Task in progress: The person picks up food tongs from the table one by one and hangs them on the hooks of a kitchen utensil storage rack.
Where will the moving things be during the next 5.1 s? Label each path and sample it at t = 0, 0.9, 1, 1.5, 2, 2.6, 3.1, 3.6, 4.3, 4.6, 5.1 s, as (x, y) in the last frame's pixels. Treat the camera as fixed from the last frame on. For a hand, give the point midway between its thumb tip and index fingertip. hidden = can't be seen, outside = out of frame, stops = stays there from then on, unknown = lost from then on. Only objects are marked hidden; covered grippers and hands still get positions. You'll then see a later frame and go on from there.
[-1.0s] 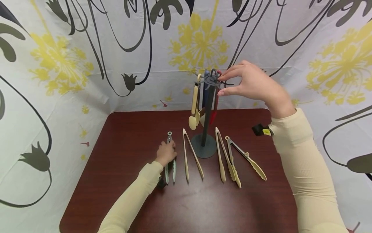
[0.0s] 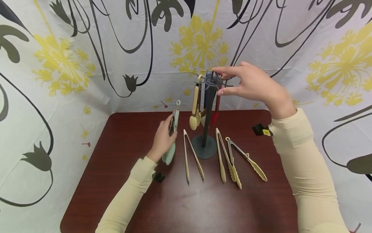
mint green tongs: (173, 133) (185, 108) (187, 108) (191, 107) (194, 108) (196, 107) stops
beige plastic tongs: (192, 155) (192, 155) (192, 155) (192, 155) (192, 155) (192, 155) (192, 155) (192, 155) (191, 155) (191, 157) (183, 158)
left hand: (178, 123) (188, 106) (189, 105) (193, 106) (195, 107) (197, 106) (194, 107) (187, 128) (199, 148) (197, 150) (189, 152)

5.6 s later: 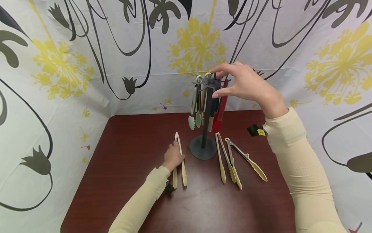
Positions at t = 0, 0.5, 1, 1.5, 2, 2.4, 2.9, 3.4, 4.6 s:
beige plastic tongs: (179, 160) (175, 137) (176, 111) (185, 107) (187, 107) (189, 108) (192, 108) (194, 107) (196, 108)
left hand: (184, 150) (180, 128) (182, 106) (190, 103) (193, 105) (195, 105) (198, 105) (199, 104) (197, 78)
right hand: (215, 84) (215, 84) (214, 85) (214, 84) (214, 84) (214, 84) (214, 85) (214, 84) (223, 82)

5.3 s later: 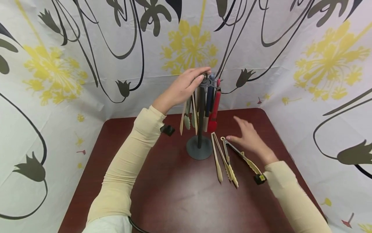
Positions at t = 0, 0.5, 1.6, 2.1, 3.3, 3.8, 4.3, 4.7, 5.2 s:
beige plastic tongs: (221, 157) (221, 157) (221, 157) (222, 149) (224, 139) (230, 124) (229, 109) (226, 109) (219, 109)
right hand: (234, 126) (223, 143) (219, 150) (221, 137) (227, 121) (233, 107) (232, 94) (225, 94) (221, 94)

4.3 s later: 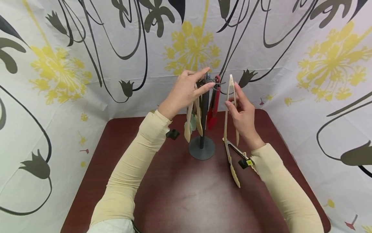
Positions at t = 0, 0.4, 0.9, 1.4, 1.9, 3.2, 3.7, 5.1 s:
beige plastic tongs: (231, 109) (228, 109) (221, 108) (217, 108) (216, 108) stops
steel tongs with yellow scalloped tips: (238, 160) (238, 160) (238, 160) (238, 160) (238, 160) (236, 160) (235, 162) (232, 118)
right hand: (234, 94) (228, 94) (223, 94) (219, 95) (220, 96) (231, 143) (230, 147) (236, 105)

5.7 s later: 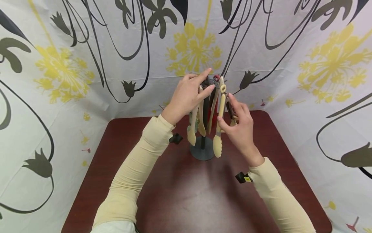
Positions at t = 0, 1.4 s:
steel tongs with yellow scalloped tips: (226, 119) (216, 116)
right hand: (227, 107) (219, 107)

